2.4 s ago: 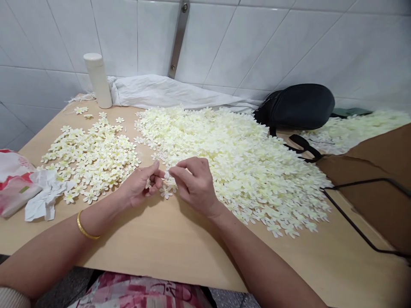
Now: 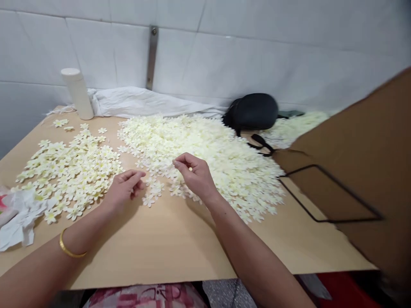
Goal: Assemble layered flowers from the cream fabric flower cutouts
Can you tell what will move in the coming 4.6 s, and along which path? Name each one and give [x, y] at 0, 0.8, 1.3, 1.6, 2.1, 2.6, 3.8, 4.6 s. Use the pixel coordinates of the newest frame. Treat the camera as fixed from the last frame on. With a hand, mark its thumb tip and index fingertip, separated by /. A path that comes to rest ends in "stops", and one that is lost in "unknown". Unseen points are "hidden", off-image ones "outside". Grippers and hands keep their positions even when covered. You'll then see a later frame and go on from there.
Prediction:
cream fabric flower: hidden [132, 178] [130, 182] [129, 182] [138, 184] [139, 173] [138, 176] [147, 182]
left hand: [145, 174]/[146, 177] [135, 175]/[136, 167] [136, 176]/[136, 170] [137, 171]/[137, 171] [133, 165]/[146, 173] [144, 176]/[142, 178] [143, 174]/[137, 177] [151, 184]/[148, 185]
right hand: [175, 164]/[177, 169] [216, 155]/[213, 155] [163, 187]/[162, 191] [163, 182]/[158, 181] [144, 189]/[140, 186] [166, 180]/[164, 184] [150, 200]/[151, 205] [153, 181]/[147, 185]

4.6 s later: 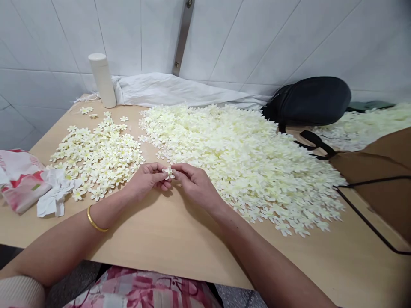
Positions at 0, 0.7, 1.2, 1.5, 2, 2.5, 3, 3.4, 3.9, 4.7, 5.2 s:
left hand: [173, 175]/[169, 175] [172, 172]/[167, 176] [175, 166]/[164, 180] [170, 166]/[162, 172] [169, 172]/[166, 167] [178, 177]/[170, 178] [175, 180]/[168, 175] [175, 172]/[170, 176] [166, 171]/[165, 166] [223, 136]/[219, 134] [234, 125]/[232, 125]
right hand: [175, 171]/[168, 175] [175, 165]/[173, 173] [172, 167]/[172, 173] [179, 166]/[181, 168] [175, 168]/[178, 171] [172, 168]/[168, 177] [173, 170]/[176, 175] [169, 170]/[174, 180] [174, 169]/[179, 180] [158, 187]/[155, 183] [160, 189]/[156, 184]

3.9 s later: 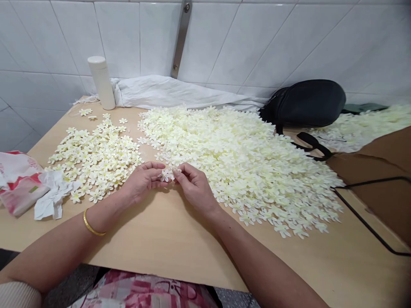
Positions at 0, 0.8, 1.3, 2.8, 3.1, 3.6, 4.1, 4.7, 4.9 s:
cream fabric flower: [168, 175] hidden hidden hidden [174, 168] [176, 177] [173, 174] [171, 175] [164, 176]
left hand: [165, 173]/[164, 168] [222, 139]/[218, 136] [232, 127]/[230, 127] [224, 135]/[224, 131] [182, 160]/[181, 166] [179, 175]/[173, 176] [174, 176]/[170, 175] [170, 173]/[163, 172] [167, 173]/[163, 168]
right hand: [173, 170]/[179, 182] [157, 189]/[154, 185] [159, 191]/[155, 186] [157, 187]/[154, 185] [170, 174]/[169, 182] [179, 169]/[185, 184] [173, 175]/[176, 181] [180, 168]/[181, 179] [185, 166]/[183, 175]

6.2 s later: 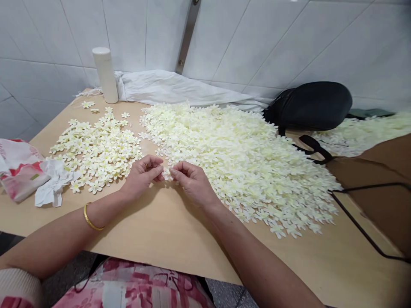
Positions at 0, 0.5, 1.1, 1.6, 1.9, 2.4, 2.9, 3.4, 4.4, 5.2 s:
left hand: [166, 169]/[163, 166] [171, 175]/[167, 177] [174, 177]/[169, 176] [171, 173]/[164, 179] [166, 171]/[161, 177] [167, 170]/[158, 176] [198, 151]/[190, 157] [196, 140]/[192, 143] [194, 168]/[194, 145] [163, 194]/[161, 176]
right hand: [170, 169]/[173, 177] [169, 170]/[164, 173] [174, 165]/[179, 177] [174, 160]/[189, 179] [235, 144]/[241, 168] [273, 146]/[266, 151] [232, 158]/[230, 144] [232, 159]/[233, 143] [241, 157]/[246, 144] [186, 185]/[182, 172]

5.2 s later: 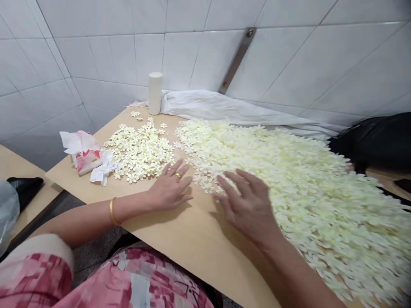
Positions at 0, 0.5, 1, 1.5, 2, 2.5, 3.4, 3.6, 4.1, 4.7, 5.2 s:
layered cream fabric flower: hidden hidden hidden hidden [209, 209] [215, 218] [214, 215] stops
left hand: [192, 198]/[192, 182] [153, 177]/[154, 172] [163, 162]/[163, 160] [159, 155]/[161, 159] [202, 200]/[202, 207] [210, 211]/[208, 218] [210, 208]/[207, 216] stops
right hand: [218, 195]/[215, 181] [177, 180]/[173, 176] [198, 185]/[195, 175] [225, 160]/[229, 147] [221, 158]/[213, 151] [215, 152]/[209, 153] [220, 158]/[214, 159] [206, 160]/[202, 162] [223, 164]/[218, 168] [203, 155]/[200, 158] [218, 162]/[218, 169]

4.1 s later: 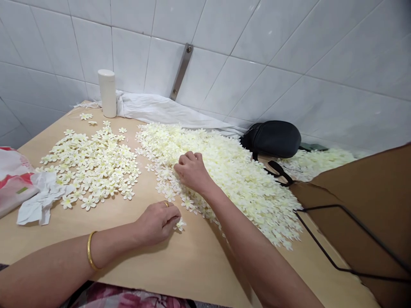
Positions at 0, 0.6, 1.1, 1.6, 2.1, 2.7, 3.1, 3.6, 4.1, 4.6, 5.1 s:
layered cream fabric flower: [180, 225] [180, 224] [180, 224] [179, 225] [179, 225] [179, 225] [176, 214] [171, 203] [175, 204] [169, 190] [169, 193]
left hand: [177, 218]/[175, 226] [176, 217]/[175, 226] [177, 217]/[175, 225] [175, 219]/[175, 227] [174, 219]/[174, 227] [173, 220]/[172, 227] [171, 209]/[172, 217] [166, 198]/[168, 204] [170, 198]/[170, 206] [163, 187]/[164, 192] [162, 189]/[163, 195]
right hand: [181, 169]/[178, 173] [164, 162]/[161, 164] [177, 168]/[178, 175] [159, 159]/[155, 158] [163, 154]/[158, 155] [153, 156]/[152, 160] [172, 150]/[170, 155] [180, 167]/[176, 164] [152, 178]/[150, 167] [162, 167]/[162, 155] [189, 182]/[187, 173]

